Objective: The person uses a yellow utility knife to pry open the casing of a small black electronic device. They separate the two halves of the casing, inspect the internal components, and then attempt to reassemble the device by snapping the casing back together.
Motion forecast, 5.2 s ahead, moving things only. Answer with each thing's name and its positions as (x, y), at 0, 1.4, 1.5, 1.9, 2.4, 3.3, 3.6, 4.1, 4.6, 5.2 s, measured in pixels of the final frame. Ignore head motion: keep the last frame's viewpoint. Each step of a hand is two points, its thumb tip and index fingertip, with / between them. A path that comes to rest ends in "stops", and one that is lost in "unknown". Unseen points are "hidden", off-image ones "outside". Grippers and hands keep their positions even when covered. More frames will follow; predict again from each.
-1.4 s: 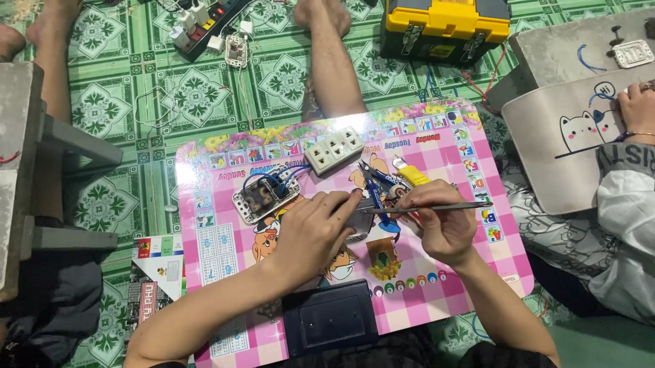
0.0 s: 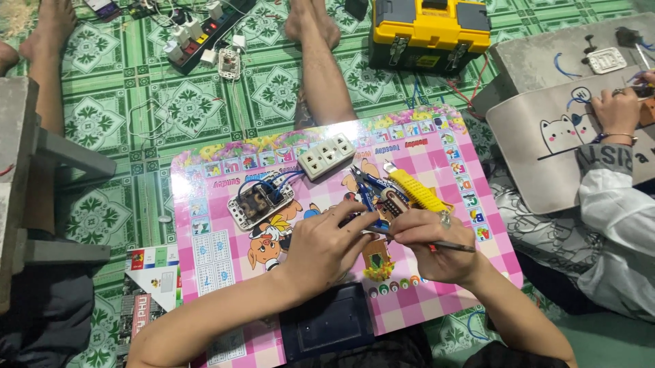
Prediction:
black analog multimeter: (343, 233) (322, 249) (323, 249) (325, 252) (343, 263) (335, 265) (349, 259) (355, 226) (319, 222) (332, 216)
long metal screwdriver shaft: (425, 240) (418, 230) (419, 229) (416, 229) (400, 229) (440, 156) (450, 138) (427, 147) (414, 159) (414, 159)
American flag patterned screwdriver handle: (393, 205) (513, 263) (495, 268) (499, 259) (505, 258) (401, 219) stops
left hand: (370, 233)/(375, 215) (368, 221)/(372, 209) (368, 221)/(371, 209) (369, 222)/(370, 212) (363, 223)/(365, 215) (354, 252)/(347, 206) (342, 297)/(358, 226) (366, 254)/(359, 189) (323, 245)/(318, 186) (336, 224)/(314, 176)
right hand: (399, 239)/(390, 240) (544, 275)/(521, 241) (493, 288)/(507, 256) (508, 282)/(516, 250) (512, 282)/(515, 253) (440, 156)/(426, 177) (437, 151)/(437, 149) (417, 174)/(422, 171) (421, 197)/(410, 170) (407, 196)/(404, 164)

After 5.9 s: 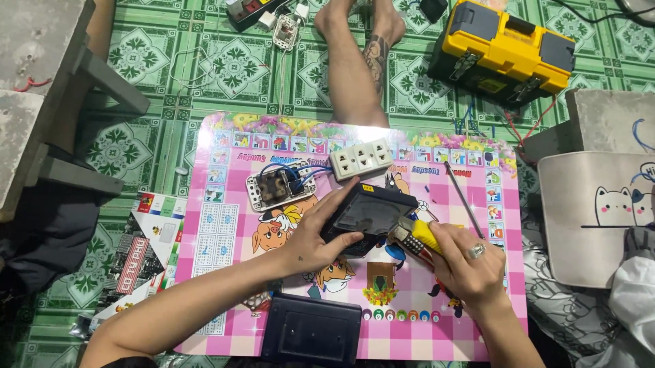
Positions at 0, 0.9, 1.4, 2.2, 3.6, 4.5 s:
yellow utility knife: (423, 234) (425, 236) (424, 238) (436, 230) (424, 228) (420, 235)
left hand: (361, 233)/(358, 180) (364, 238)/(361, 186) (363, 240)/(361, 190) (365, 240)/(368, 188) (357, 248)/(372, 202) (356, 245)/(373, 199)
right hand: (435, 246)/(434, 227) (438, 244)/(435, 226) (446, 246)/(435, 227) (446, 242)/(441, 217) (420, 236)/(421, 215) (413, 246)/(406, 215)

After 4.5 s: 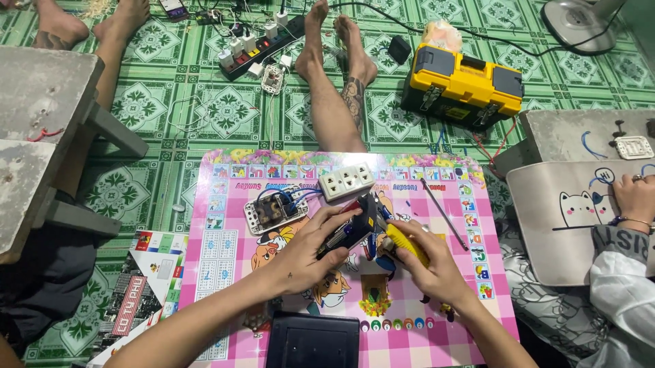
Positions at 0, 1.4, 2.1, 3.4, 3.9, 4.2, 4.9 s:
black analog multimeter: (348, 229) (351, 225) (351, 228) (347, 228) (348, 229) (339, 227) (345, 255)
yellow utility knife: (403, 240) (411, 246) (406, 248) (398, 232) (393, 232) (395, 233) (424, 238)
left hand: (346, 248)/(358, 210) (349, 249)/(345, 221) (351, 248)/(340, 224) (344, 243)/(340, 228) (345, 246)/(341, 228) (339, 240)/(337, 226) (350, 264)/(347, 246)
right hand: (398, 250)/(389, 224) (406, 255)/(397, 233) (399, 257)/(394, 230) (412, 244)/(408, 222) (415, 249)/(401, 221) (414, 257)/(405, 220) (445, 262)/(434, 229)

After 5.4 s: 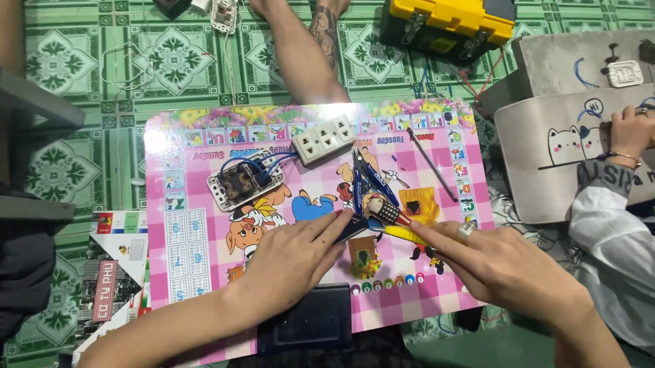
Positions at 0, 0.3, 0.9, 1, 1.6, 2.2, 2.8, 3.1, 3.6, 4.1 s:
black analog multimeter: (346, 229) (344, 230) (345, 229) (346, 230) (342, 230) (342, 229) (336, 216) stops
yellow utility knife: (407, 235) (405, 235) (398, 240) (403, 242) (402, 231) (407, 236) (394, 222) (394, 221) (396, 228) (394, 228)
left hand: (343, 250)/(348, 212) (342, 250)/(340, 214) (343, 250)/(339, 213) (332, 250)/(339, 211) (326, 257)/(340, 210) (326, 253)/(341, 210) (331, 241)/(332, 197) stops
right hand: (447, 255)/(415, 222) (439, 262)/(412, 223) (449, 259)/(405, 232) (451, 259)/(399, 239) (438, 244)/(383, 220) (447, 261)/(393, 224) (413, 254)/(409, 214) (411, 254)/(406, 215) (410, 257)/(407, 221) (402, 259)/(404, 222)

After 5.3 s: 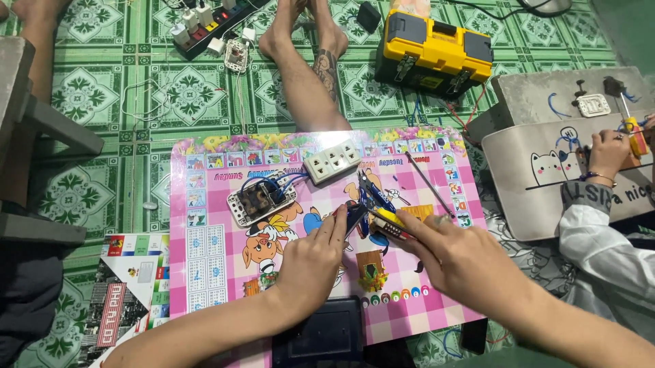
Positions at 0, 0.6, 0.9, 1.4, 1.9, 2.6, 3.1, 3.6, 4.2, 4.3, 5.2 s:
yellow utility knife: (395, 220) (405, 206) (403, 214) (397, 202) (395, 202) (395, 207) (395, 211) (396, 215) (397, 210) (397, 210) (403, 209)
left hand: (320, 245)/(342, 209) (336, 241)/(344, 208) (324, 239)/(341, 205) (318, 243)/(346, 207) (339, 236)/(342, 200) (325, 241)/(347, 204) (324, 240)/(347, 204) (327, 242)/(346, 204) (329, 241)/(346, 201) (326, 238)/(347, 201) (319, 238)/(347, 204)
right hand: (408, 247)/(399, 210) (422, 219)/(401, 198) (453, 222)/(396, 210) (420, 202)/(389, 198) (430, 195)/(385, 194) (430, 209)/(389, 198) (436, 209)/(387, 205) (448, 212)/(391, 208) (447, 206)/(404, 197) (439, 206)/(407, 200) (420, 221)/(405, 202)

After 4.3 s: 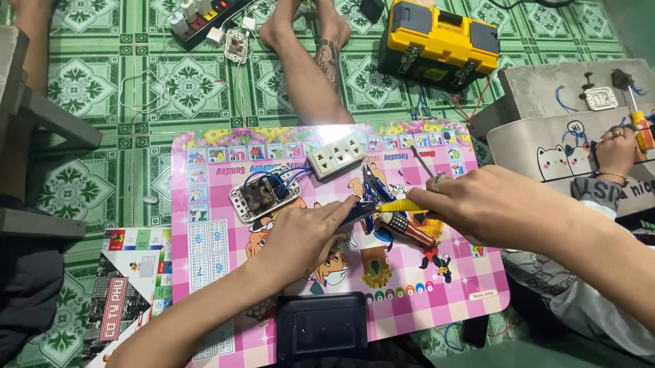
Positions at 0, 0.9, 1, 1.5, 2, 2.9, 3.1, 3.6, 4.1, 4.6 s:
yellow utility knife: (405, 205) (412, 205) (412, 205) (403, 216) (403, 214) (399, 229) (400, 226) (400, 214) (402, 210) (438, 194)
left hand: (332, 233)/(354, 196) (325, 233)/(354, 199) (324, 229)/(354, 199) (324, 227)/(354, 197) (324, 230)/(353, 198) (325, 229)/(351, 196) (320, 225)/(351, 198) (329, 227)/(355, 198) (323, 220)/(357, 195) (325, 214)/(353, 195)
right hand: (449, 202)/(416, 195) (430, 217)/(414, 197) (435, 213)/(414, 198) (454, 209)/(417, 204) (451, 213)/(416, 202) (441, 234)/(411, 222) (463, 228)/(417, 221) (449, 212)/(411, 202) (430, 215)/(412, 204) (443, 212)/(436, 184)

